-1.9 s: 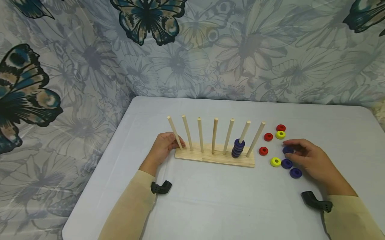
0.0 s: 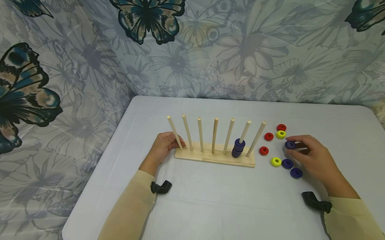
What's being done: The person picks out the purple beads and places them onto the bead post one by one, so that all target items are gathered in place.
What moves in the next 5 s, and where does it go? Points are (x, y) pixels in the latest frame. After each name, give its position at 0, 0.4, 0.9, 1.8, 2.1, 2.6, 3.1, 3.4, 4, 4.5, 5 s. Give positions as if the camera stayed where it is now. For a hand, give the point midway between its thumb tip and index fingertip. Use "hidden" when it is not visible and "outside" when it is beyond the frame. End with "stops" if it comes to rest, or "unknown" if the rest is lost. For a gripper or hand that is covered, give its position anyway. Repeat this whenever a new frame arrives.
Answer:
purple bead: (290, 145) (290, 143) (289, 143) (287, 142) (287, 142) (285, 143) (280, 138) (275, 133) (267, 128) (258, 125) (253, 124)
right hand: (292, 146) (293, 144) (292, 144) (291, 143) (291, 145) (288, 145) (285, 140) (281, 136) (272, 131) (262, 127) (257, 126)

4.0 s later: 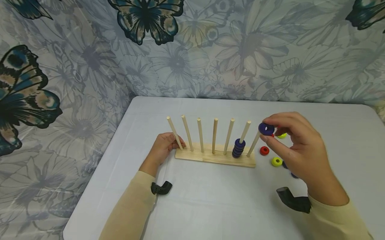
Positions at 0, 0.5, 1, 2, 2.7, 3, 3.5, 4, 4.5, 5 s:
purple bead: (266, 129) (258, 125) (253, 124) (251, 122) (248, 123) (245, 131) (242, 140) stops
right hand: (271, 131) (261, 127) (257, 126) (255, 124) (251, 125) (251, 126) (256, 126) (271, 117) (285, 119) (292, 129)

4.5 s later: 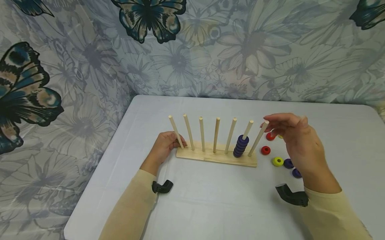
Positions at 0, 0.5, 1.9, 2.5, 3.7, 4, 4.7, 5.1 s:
purple bead: (289, 163) (289, 163) (289, 163) (292, 158) (295, 152) (295, 152) (293, 149) (292, 149)
right hand: (288, 118) (295, 128) (296, 152) stops

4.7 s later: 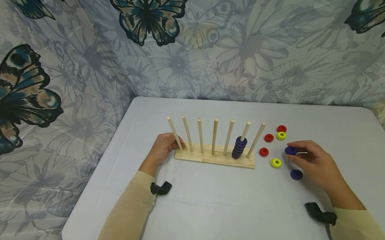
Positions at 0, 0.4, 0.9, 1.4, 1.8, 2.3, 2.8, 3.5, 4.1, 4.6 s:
purple bead: (291, 151) (289, 151) (287, 150) (285, 147) (282, 143) (275, 136) (267, 131) (255, 125) (251, 124) (250, 124)
right hand: (296, 152) (293, 152) (291, 152) (290, 151) (285, 145) (280, 140) (271, 134) (259, 126) (255, 126) (255, 126)

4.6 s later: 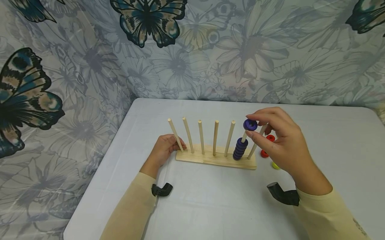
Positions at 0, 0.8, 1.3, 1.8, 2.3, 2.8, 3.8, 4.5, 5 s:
purple bead: (250, 125) (244, 138) stops
purple bead: (297, 177) (297, 177) (297, 177) (297, 177) (297, 177) (297, 177) (298, 175) (298, 166) (297, 164)
right hand: (255, 127) (275, 119) (283, 119) (291, 125) (300, 130) (305, 141) (300, 163) stops

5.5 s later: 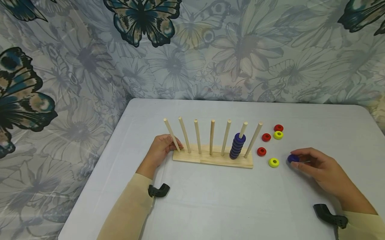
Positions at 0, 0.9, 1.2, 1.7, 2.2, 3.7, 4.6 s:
purple bead: (294, 159) (293, 152) (289, 149) (277, 137) (265, 129) (247, 124) (241, 134)
right hand: (299, 159) (299, 154) (294, 152) (282, 140) (270, 132) (251, 127) (251, 129)

